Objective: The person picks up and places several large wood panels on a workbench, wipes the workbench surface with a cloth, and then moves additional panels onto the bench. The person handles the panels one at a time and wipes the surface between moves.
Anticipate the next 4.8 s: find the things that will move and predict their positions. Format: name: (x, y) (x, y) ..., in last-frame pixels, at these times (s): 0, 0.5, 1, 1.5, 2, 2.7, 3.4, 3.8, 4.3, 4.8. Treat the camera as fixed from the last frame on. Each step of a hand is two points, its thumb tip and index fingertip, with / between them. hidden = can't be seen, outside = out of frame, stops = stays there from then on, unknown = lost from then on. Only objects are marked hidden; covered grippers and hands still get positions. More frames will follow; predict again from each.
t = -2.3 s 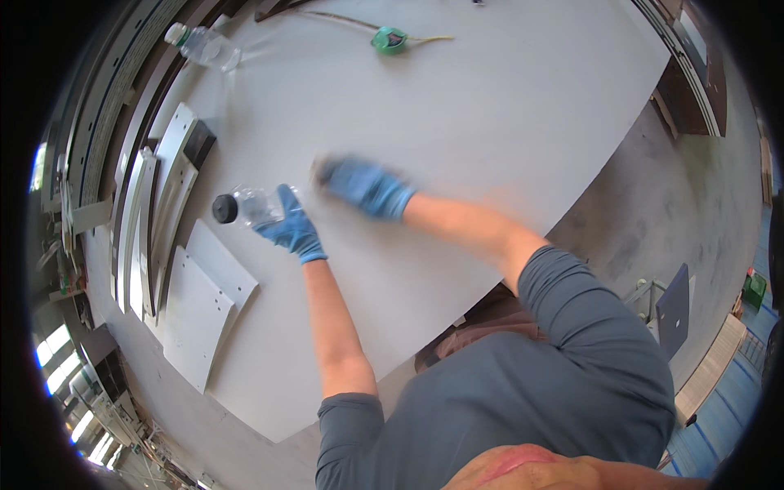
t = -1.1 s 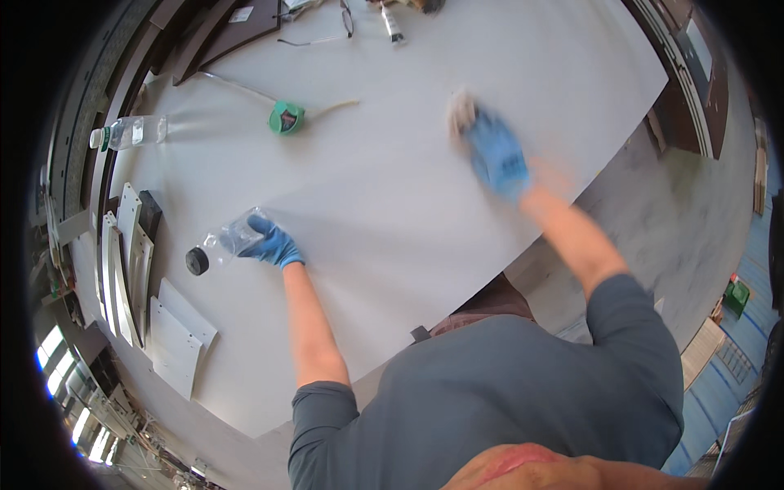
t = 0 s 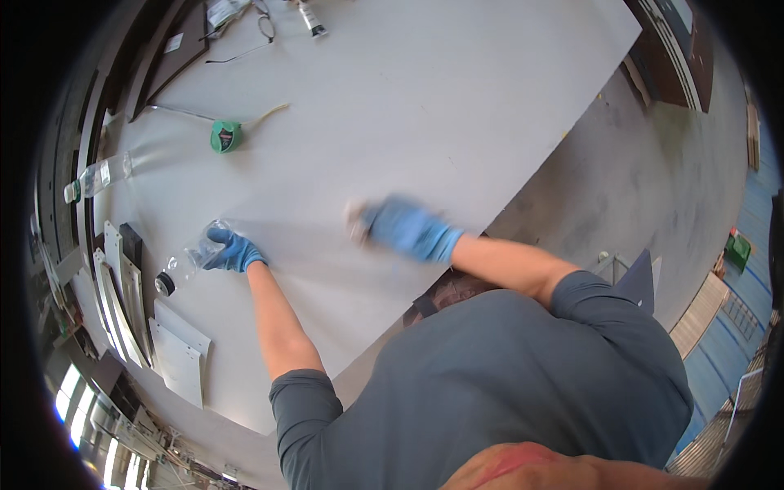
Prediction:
beige wiping cloth: (360, 223) (376, 168) (413, 1) outside outside outside outside outside outside outside
clear plastic bottle with black cap: (191, 258) (184, 246) (188, 188) stops
left hand: (210, 227)/(191, 250) (203, 214)/(188, 241) (309, 147)/(266, 175) (402, 95)/(362, 92) (407, 94)/(367, 92) (411, 96)/(371, 89) (406, 94)/(366, 92) (403, 96)/(363, 93) unknown
right hand: (380, 229)/(364, 232) (388, 191)/(376, 167) (430, 8)/outside outside outside outside outside outside outside outside

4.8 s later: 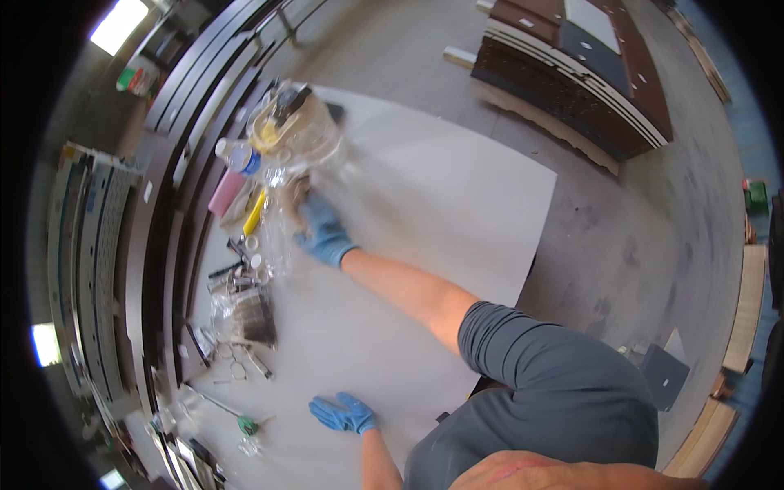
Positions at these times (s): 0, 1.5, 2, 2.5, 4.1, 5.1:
beige wiping cloth: (295, 200) (307, 211) (307, 211) hidden hidden hidden
left hand: (339, 394)/(315, 399) (498, 229)/(468, 221) (538, 37)/(527, 29) (420, 85)/(421, 88) outside outside
right hand: (299, 231)/(300, 202) (598, 178)/(592, 179) (597, 127)/(596, 134) (498, 24)/(498, 31) outside outside

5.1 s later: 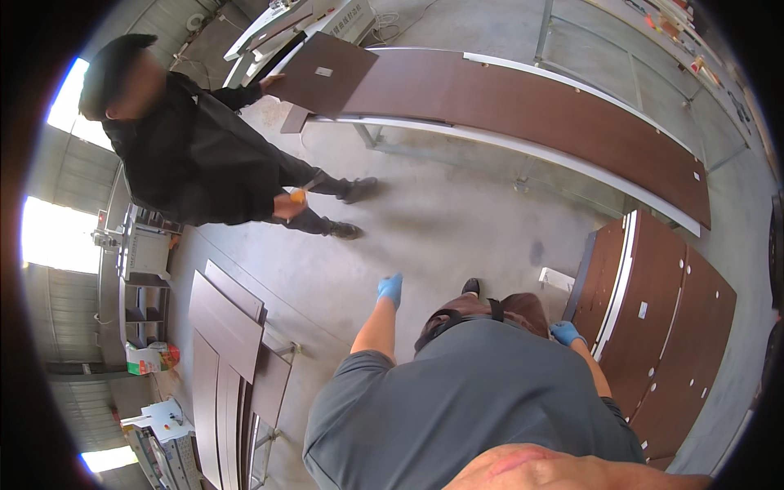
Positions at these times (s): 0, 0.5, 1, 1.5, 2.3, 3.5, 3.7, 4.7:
left hand: (398, 277)/(394, 281) (408, 266)/(408, 279) (401, 314)/(404, 324) (329, 426)/(334, 459) (377, 375)/(378, 397) (509, 182)/(504, 194) (524, 162)/(522, 178) (515, 142)/(517, 160)
right hand: (551, 326)/(551, 332) (580, 208)/(582, 213) (575, 190)/(575, 194) (532, 161)/(537, 164) (553, 160)/(557, 164) (603, 159)/(604, 164) (608, 136)/(608, 139) (584, 99)/(587, 97)

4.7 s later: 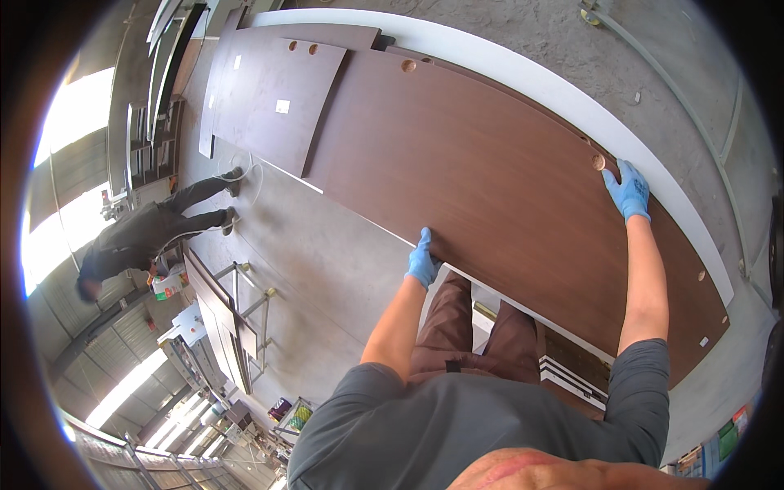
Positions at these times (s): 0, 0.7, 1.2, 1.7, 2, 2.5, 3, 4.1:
long brown wood panel with hinge holes: (521, 208) (516, 210) (553, 241) (545, 244) (539, 245) (547, 266) (539, 274) (532, 287)
left hand: (424, 228)/(433, 235) (419, 238)/(429, 235) (407, 241)/(417, 236) (403, 252)/(410, 242) (400, 269)/(405, 254) (409, 336)/(406, 306) (388, 306)/(402, 298) (471, 246)/(434, 227)
right hand: (607, 171)/(622, 160) (608, 165)/(620, 166) (600, 157)/(611, 166) (600, 154)/(609, 161) (600, 158)/(608, 163) (605, 165)/(614, 179) (595, 175)/(609, 189) (589, 196)/(608, 211)

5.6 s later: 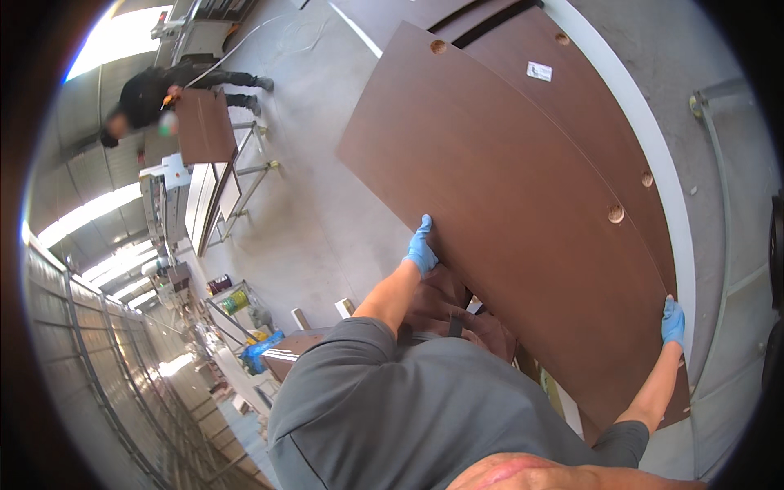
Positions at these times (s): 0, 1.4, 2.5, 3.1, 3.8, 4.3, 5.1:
long brown wood panel with hinge holes: (539, 245) (281, 176) (239, 196) (216, 213) (214, 257) (213, 277) (222, 321)
left hand: (427, 216)/(439, 229) (247, 228)/(266, 210) (260, 249)/(269, 242) (234, 254)/(240, 247) (227, 282)/(233, 278) (223, 300)/(228, 296) (230, 338)/(235, 336)
right hand: (670, 294)/(669, 311) (356, 41)/(433, 39) (204, 160)/(214, 138) (187, 179)/(193, 164) (186, 221)/(189, 206) (189, 240)/(190, 236) (200, 295)/(201, 289)

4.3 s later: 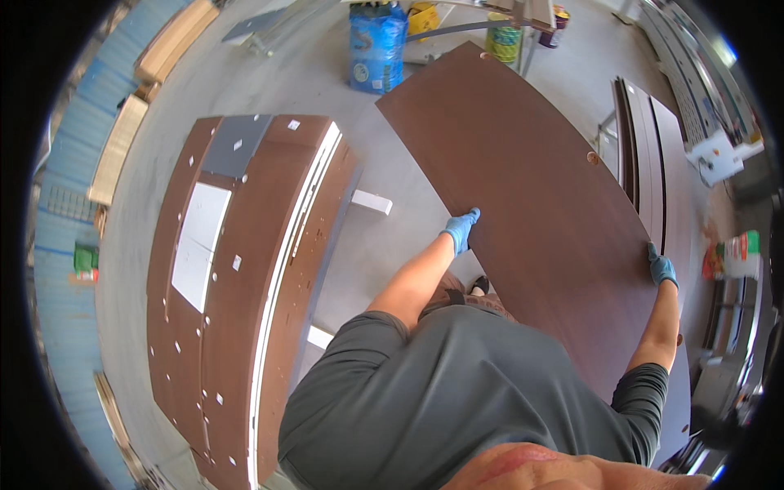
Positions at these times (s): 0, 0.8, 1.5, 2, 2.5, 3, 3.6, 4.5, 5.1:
long brown wood panel with hinge holes: (545, 214) (459, 63) (416, 30) (396, 21) (381, 15) (359, 7) outside outside outside
left hand: (477, 208)/(474, 217) (403, 67)/(403, 78) (365, 32)/(368, 40) (357, 17)/(358, 23) (351, 10)/(352, 15) (337, 5)/(337, 11) outside outside outside
right hand: (652, 250)/(653, 247) (557, 59)/(565, 69) (483, 17)/(500, 32) (458, 10)/(470, 24) (437, 6)/(447, 19) outside/(411, 8) outside/(409, 2) outside outside

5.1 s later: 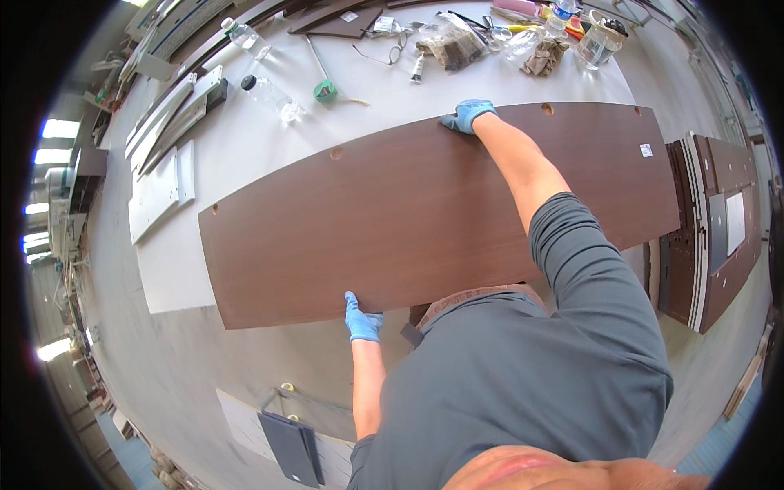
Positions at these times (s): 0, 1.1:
long brown wood panel with hinge holes: (429, 214) (463, 190)
left hand: (346, 293)/(357, 288) (412, 187)/(375, 171)
right hand: (441, 121)/(463, 117) (506, 46)/(538, 56)

